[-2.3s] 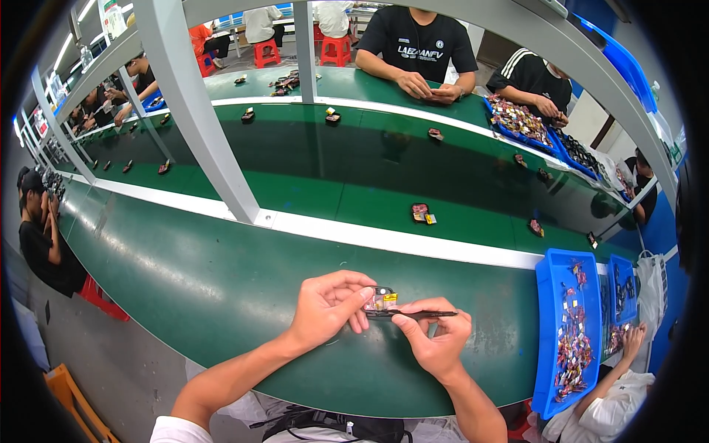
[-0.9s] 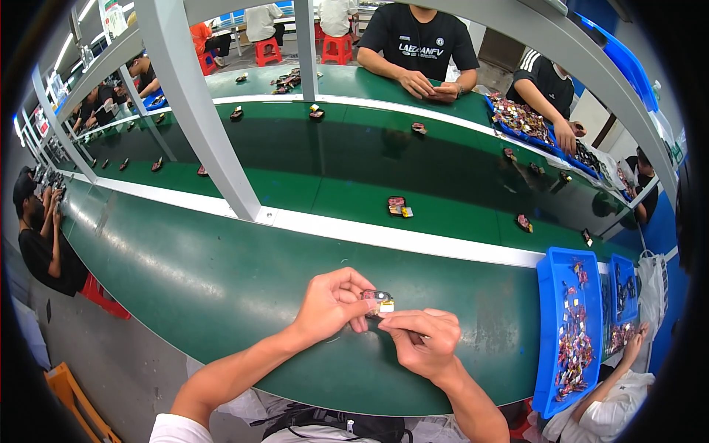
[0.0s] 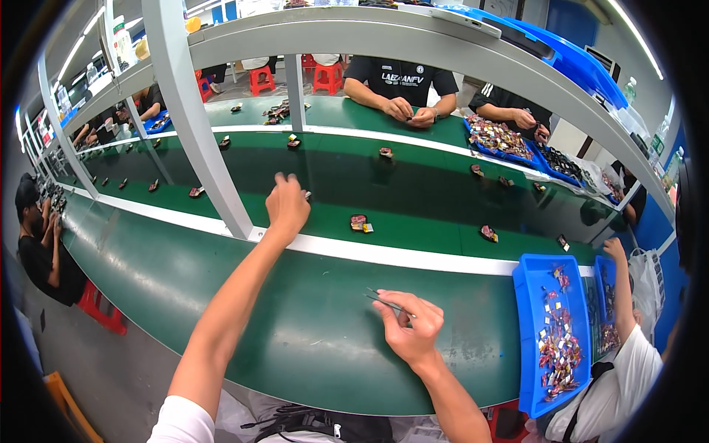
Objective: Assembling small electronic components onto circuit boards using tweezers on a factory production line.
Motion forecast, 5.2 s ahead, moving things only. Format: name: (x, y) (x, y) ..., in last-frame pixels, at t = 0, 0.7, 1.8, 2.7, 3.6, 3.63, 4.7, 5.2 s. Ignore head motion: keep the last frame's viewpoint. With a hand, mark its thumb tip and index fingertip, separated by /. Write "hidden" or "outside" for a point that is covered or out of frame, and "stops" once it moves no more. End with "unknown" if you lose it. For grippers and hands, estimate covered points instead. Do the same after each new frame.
black tweezers: (391, 306) (382, 312) (389, 311) (390, 304) (390, 314) (390, 313) (380, 320) (379, 328)
small black circuit module: (306, 196) (244, 190) stops
small black circuit module: (361, 224) (351, 233) (334, 287) (335, 287) (333, 287) stops
left hand: (303, 192)/(293, 183) (349, 232)/(345, 229) (346, 298)/(339, 297) (349, 303)/(349, 294) (348, 298)/(356, 295) stops
right hand: (381, 301)/(385, 298) (369, 309)/(374, 306) (373, 311)/(380, 306) (377, 307)/(381, 301) (372, 316)/(380, 312) (372, 315)/(379, 312) (364, 318)/(369, 313) (361, 320)/(361, 323)

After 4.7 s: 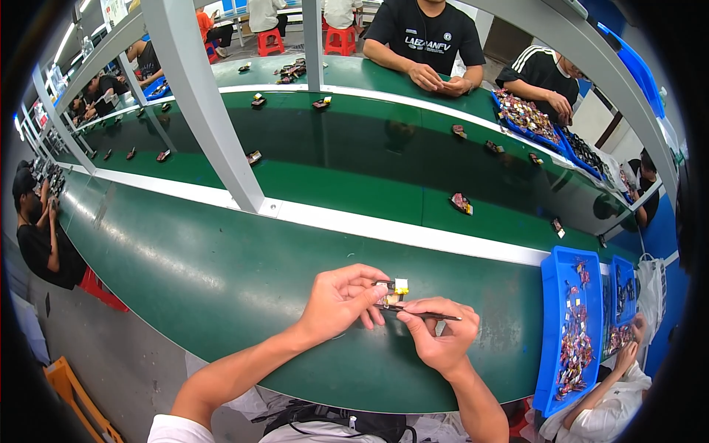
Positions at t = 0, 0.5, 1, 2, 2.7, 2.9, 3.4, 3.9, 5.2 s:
black tweezers: (422, 315) (421, 324) (413, 328) (411, 315) (422, 297) (421, 296) (417, 300) (421, 294) (426, 303)
small black circuit module: (391, 292) (390, 294) (390, 295) (306, 168) stops
small black circuit module: (462, 204) (462, 204) (462, 204) (462, 204) (404, 272) (387, 298) (385, 298) (388, 301) (393, 295)
left hand: (382, 289)/(387, 281) (384, 291)/(390, 278) (384, 295)/(388, 282) (412, 181)/(406, 179) (380, 253)/(379, 248) (372, 277)/(374, 271) (378, 287)/(381, 281) (381, 292)/(387, 285) (378, 283)/(387, 276)
right hand: (403, 312)/(411, 307) (400, 314)/(402, 318) (399, 316)/(396, 321) (399, 305)/(404, 305) (405, 298)/(412, 293) (408, 296)/(414, 292) (402, 301)/(410, 294) (405, 298)/(411, 293) (408, 300)/(415, 298)

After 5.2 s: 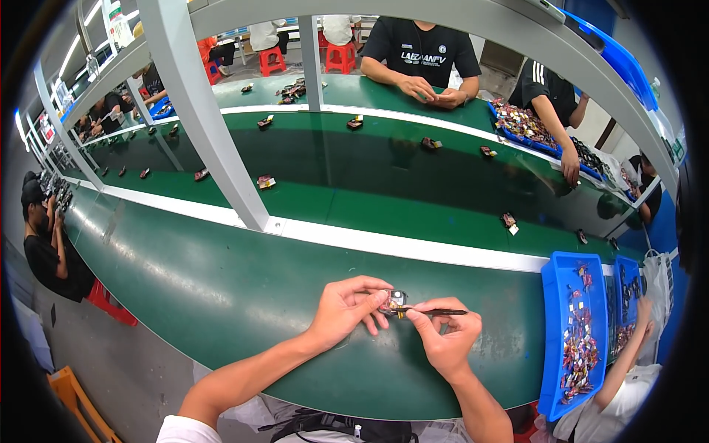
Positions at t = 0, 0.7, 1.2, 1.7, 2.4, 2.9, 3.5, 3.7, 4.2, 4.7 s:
black tweezers: (429, 312) (430, 314) (424, 315) (422, 320) (420, 329) (410, 340) (424, 309) (418, 308) (400, 314) (403, 313)
small black circuit module: (394, 303) (394, 299) (392, 301) (391, 301) (390, 306) (385, 307) (363, 238) (336, 193) (312, 196) (312, 196)
small black circuit module: (510, 223) (510, 223) (510, 223) (510, 223) (510, 223) (510, 223) (510, 223) (510, 223) (510, 223) (480, 238)
left hand: (383, 295)/(391, 289) (383, 298)/(390, 280) (381, 299)/(388, 283) (379, 296)/(386, 283) (380, 299)/(388, 287) (384, 303)/(384, 291) (365, 233)/(363, 230) (330, 189)/(322, 184) (440, 197)/(437, 200) (431, 214)/(425, 217)
right hand: (412, 310)/(418, 308) (411, 310)/(418, 307) (406, 314)/(413, 310) (403, 317)/(409, 311) (397, 322)/(402, 323) (396, 327)/(392, 331) (409, 305)/(417, 303) (405, 304)/(411, 302) (390, 309)/(395, 307) (393, 311)/(399, 307)

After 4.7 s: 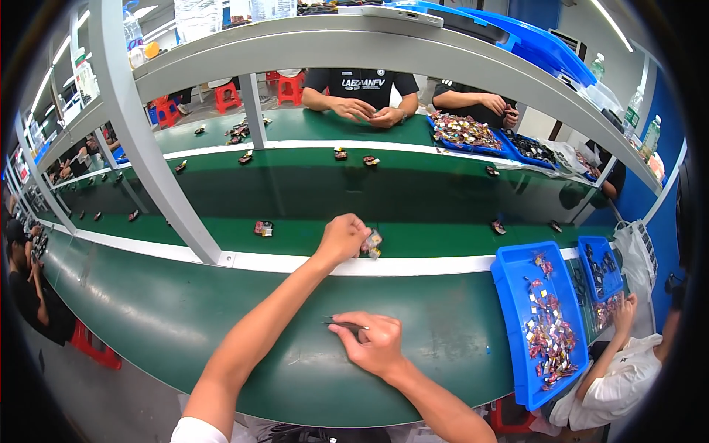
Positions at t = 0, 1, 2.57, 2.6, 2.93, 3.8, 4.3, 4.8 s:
black tweezers: (346, 326) (359, 319) (365, 323) (365, 323) (363, 324) (359, 325) (351, 336) (350, 340)
small black circuit module: (371, 243) (308, 315) (319, 317) (319, 317) (321, 318) (325, 319) stops
left hand: (368, 231)/(364, 234) (324, 307)/(323, 310) (321, 308)/(335, 303) stops
right hand: (336, 325)/(341, 320) (345, 321)/(351, 315) (346, 323)/(351, 320) (345, 324)/(350, 321) (343, 324)/(349, 321) (341, 325)/(346, 318) (337, 331)/(337, 331) (337, 334)/(334, 334)

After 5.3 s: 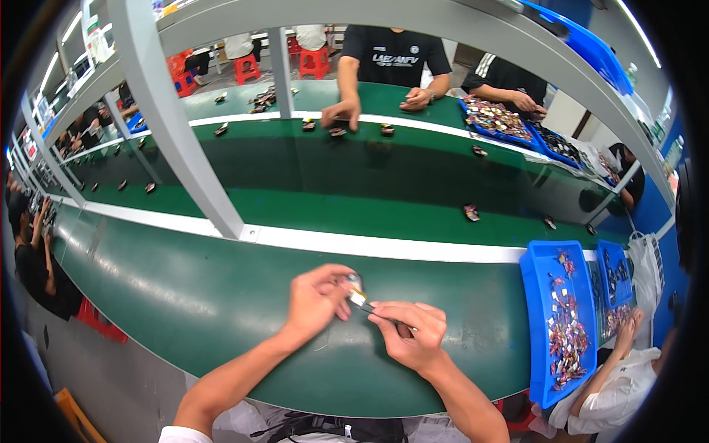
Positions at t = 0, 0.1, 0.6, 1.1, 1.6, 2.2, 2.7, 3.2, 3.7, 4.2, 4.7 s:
black tweezers: (389, 319) (393, 314) (377, 322) (371, 326) (376, 315) (395, 299) stops
small black circuit module: (356, 291) (337, 256) (264, 207) stops
small black circuit module: (471, 213) (471, 213) (471, 213) (460, 211) (426, 235) (355, 298) (352, 296) (356, 300) stops
left hand: (348, 285)/(353, 274) (329, 252)/(332, 243) (353, 199)/(355, 186) (453, 204)/(451, 199) (404, 224)/(400, 225) (350, 289)/(350, 287) (352, 294)/(352, 289) (353, 296)/(353, 293) stops
right hand: (376, 314)/(377, 315) (380, 308)/(385, 308) (363, 316)/(367, 316) (361, 319)/(364, 316) (364, 315)/(370, 313) (380, 303)/(386, 297) (386, 302)/(393, 296) (386, 304)/(391, 296) stops

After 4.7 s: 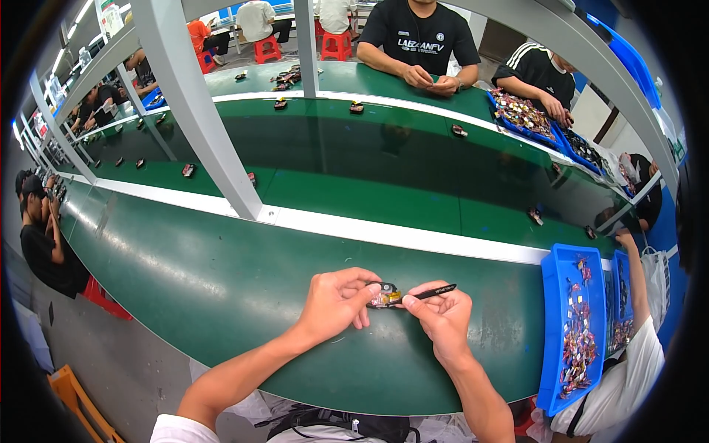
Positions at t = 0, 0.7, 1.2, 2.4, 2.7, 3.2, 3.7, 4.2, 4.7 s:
black tweezers: (423, 295) (425, 308) (426, 310) (416, 319) (416, 319) (417, 322) (411, 326) (402, 315) (390, 315)
small black circuit module: (387, 295) (391, 296) (392, 293) (388, 294) (389, 294) (389, 294) (386, 296) (355, 242) (312, 179)
left hand: (376, 288)/(379, 284) (379, 287)/(387, 282) (380, 291)/(387, 278) (379, 292)/(385, 280) (379, 291)/(384, 279) (382, 293)/(387, 278) (381, 295)/(385, 283) (353, 244)/(354, 235) (368, 164)/(366, 160)
right hand: (408, 299)/(411, 293) (405, 305)/(413, 302) (406, 306)/(414, 303) (398, 313)/(400, 315) (397, 313)/(401, 315) (398, 314)/(400, 315) (398, 317)/(394, 318) (392, 306)/(396, 308) (379, 306)/(383, 305)

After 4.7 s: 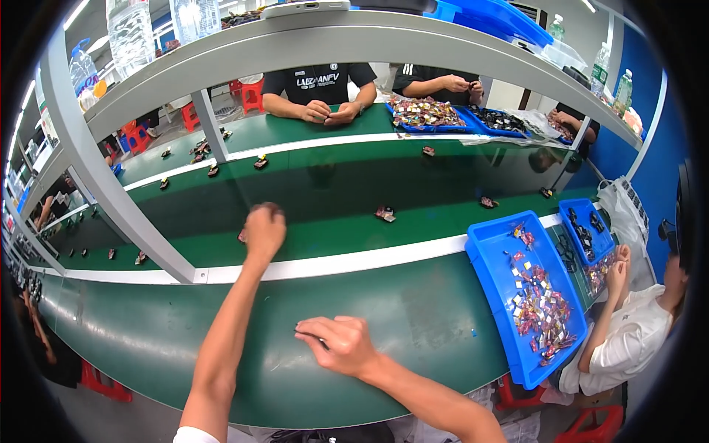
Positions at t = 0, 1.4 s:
black tweezers: (316, 338) (341, 312)
small black circuit module: (384, 214) (296, 318)
left hand: (277, 211)/(276, 207) (298, 314)/(304, 309)
right hand: (305, 332)/(306, 330) (329, 316)/(334, 311)

